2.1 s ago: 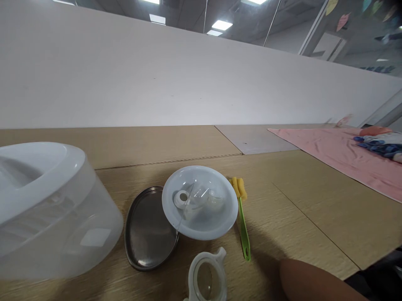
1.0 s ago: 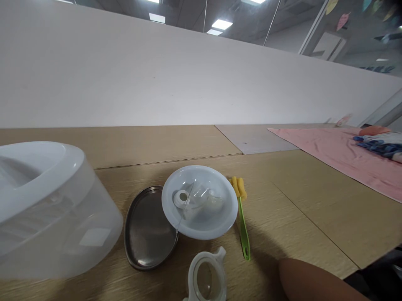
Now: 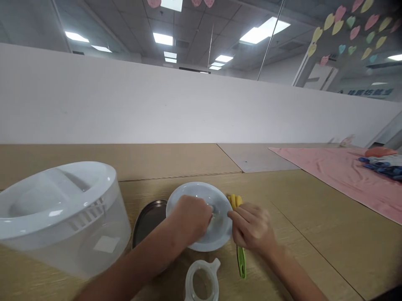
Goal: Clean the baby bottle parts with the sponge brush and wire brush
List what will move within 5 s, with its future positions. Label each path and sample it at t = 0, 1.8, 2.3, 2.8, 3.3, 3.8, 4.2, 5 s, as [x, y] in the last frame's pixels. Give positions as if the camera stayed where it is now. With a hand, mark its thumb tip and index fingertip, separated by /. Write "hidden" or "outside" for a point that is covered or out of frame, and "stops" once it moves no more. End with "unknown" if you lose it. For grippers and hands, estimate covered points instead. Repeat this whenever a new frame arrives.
yellow sponge brush with green handle: [239, 226] [225, 179] [217, 187] [220, 189] [220, 190] [226, 186] [226, 187] [228, 190]
bottle straw with white weight: hidden hidden hidden hidden hidden hidden [208, 218] [187, 188]
white bottle collar ring: hidden hidden [191, 228] [192, 224] [192, 219] stops
right hand: [238, 219]/[230, 225] [238, 197]/[232, 186] [234, 207]/[226, 199] [234, 208]/[226, 201] [235, 209]/[227, 202] [239, 206]/[232, 198] stops

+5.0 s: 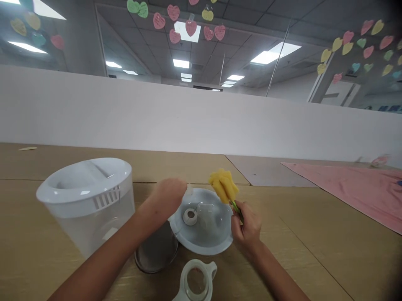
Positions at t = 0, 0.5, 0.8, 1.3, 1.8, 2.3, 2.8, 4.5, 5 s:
yellow sponge brush with green handle: [233, 202] [229, 202] [229, 201] [226, 203] [230, 200] [226, 210] [220, 201] stops
bottle straw with white weight: [189, 190] [164, 220] [162, 223] [158, 227] stops
clear bottle cap: [207, 217] [207, 217] [207, 217] [203, 211] [202, 178] [208, 200] [198, 185] [163, 213] [162, 216]
left hand: [181, 192]/[178, 200] [174, 203]/[171, 206] unknown
right hand: [237, 213]/[230, 205] [236, 213]/[229, 205] [235, 213]/[228, 206] [233, 213]/[226, 207] [235, 209]/[228, 204] [230, 214]/[226, 210] [226, 207]/[225, 207] stops

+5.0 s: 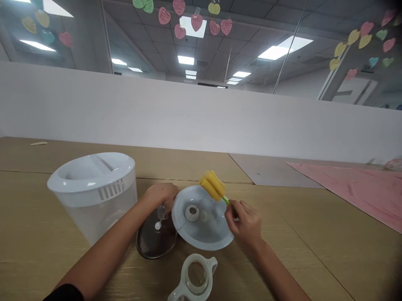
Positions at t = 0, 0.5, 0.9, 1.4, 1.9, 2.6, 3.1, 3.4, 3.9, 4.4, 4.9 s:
yellow sponge brush with green handle: [224, 199] [226, 199] [226, 199] [214, 205] [232, 193] [230, 186] stops
white plastic basin: [203, 217] [203, 217] [203, 217] [204, 209] [201, 198] stops
oval metal tray: [157, 230] [157, 230] [165, 226] [160, 209] [158, 202] [161, 205] stops
baby bottle with white handles: [197, 278] [197, 278] [197, 278] [197, 278] [197, 278] [197, 278] [197, 278] [197, 278] [197, 278] [206, 268] [209, 266]
clear bottle cap: [164, 211] [157, 195] stops
left hand: [166, 217]/[172, 209] [180, 202]/[183, 194] [154, 261]/[170, 240] [174, 230]/[191, 218] [177, 222]/[190, 212] [178, 222]/[192, 212] [178, 223]/[192, 213] [183, 222]/[193, 212] [189, 284]/[201, 245] [192, 300]/[212, 245] outside/[220, 266]
right hand: [230, 206]/[228, 207] [230, 206]/[228, 206] [230, 208]/[227, 209] [220, 210]/[217, 211] [232, 200]/[228, 193] [230, 194]/[225, 195] [227, 193]/[225, 195] [224, 195]/[225, 195] stops

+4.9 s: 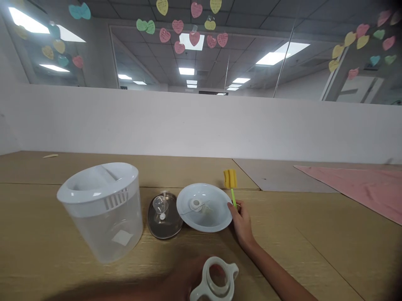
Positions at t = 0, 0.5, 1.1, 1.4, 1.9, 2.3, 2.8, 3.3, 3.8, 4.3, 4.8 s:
yellow sponge brush with green handle: [233, 194] [235, 194] [233, 193] [233, 195] [232, 195] [232, 194] [232, 194] [232, 194] [234, 194] [227, 200] [226, 200]
baby bottle with white handles: [216, 282] [206, 255] stops
clear silicone nipple: [207, 210] [207, 210] hidden hidden hidden hidden hidden [207, 214] [207, 207] [199, 183] [207, 196]
left hand: outside/[228, 281] [197, 262]/[191, 215] [210, 221]/[214, 214] [213, 221]/[212, 215] [214, 221]/[210, 216] [215, 221]/[213, 212] [213, 221]/[208, 214] [211, 222]/[210, 218] [217, 211]/[214, 209] [203, 179]/[205, 179] [209, 189]/[207, 195]

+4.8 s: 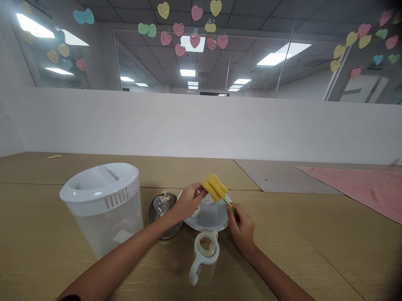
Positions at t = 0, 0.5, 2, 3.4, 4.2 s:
clear silicone nipple: [207, 196] [203, 218] [176, 220] [167, 226] [166, 228]
left hand: [208, 190]/[206, 195] [208, 213]/[206, 216] [173, 213]/[176, 219] [167, 218]/[175, 216] [165, 232]/[173, 222]

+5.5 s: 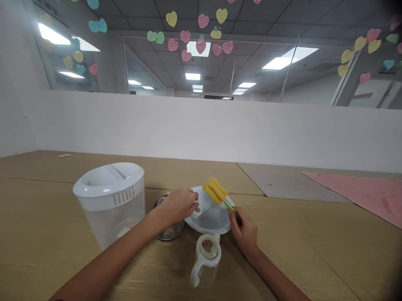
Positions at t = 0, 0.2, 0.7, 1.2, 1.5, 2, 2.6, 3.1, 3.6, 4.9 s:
yellow sponge brush with green handle: [226, 203] [226, 203] [226, 202] [226, 202] [226, 203] [226, 204] [226, 203] [226, 204] [227, 203] [224, 212]
white bottle collar ring: [197, 212] [197, 210] [198, 213] [198, 214] [199, 213] [199, 214] [204, 218] [205, 218] [204, 217] [211, 198]
left hand: [196, 204]/[193, 203] [204, 217]/[208, 207] [203, 219]/[204, 219] [202, 217]/[199, 221] [203, 220]/[198, 219] [203, 217]/[194, 215] [203, 215]/[207, 212] [206, 227]/[218, 204] [202, 226]/[213, 224] [218, 205]/[219, 196]

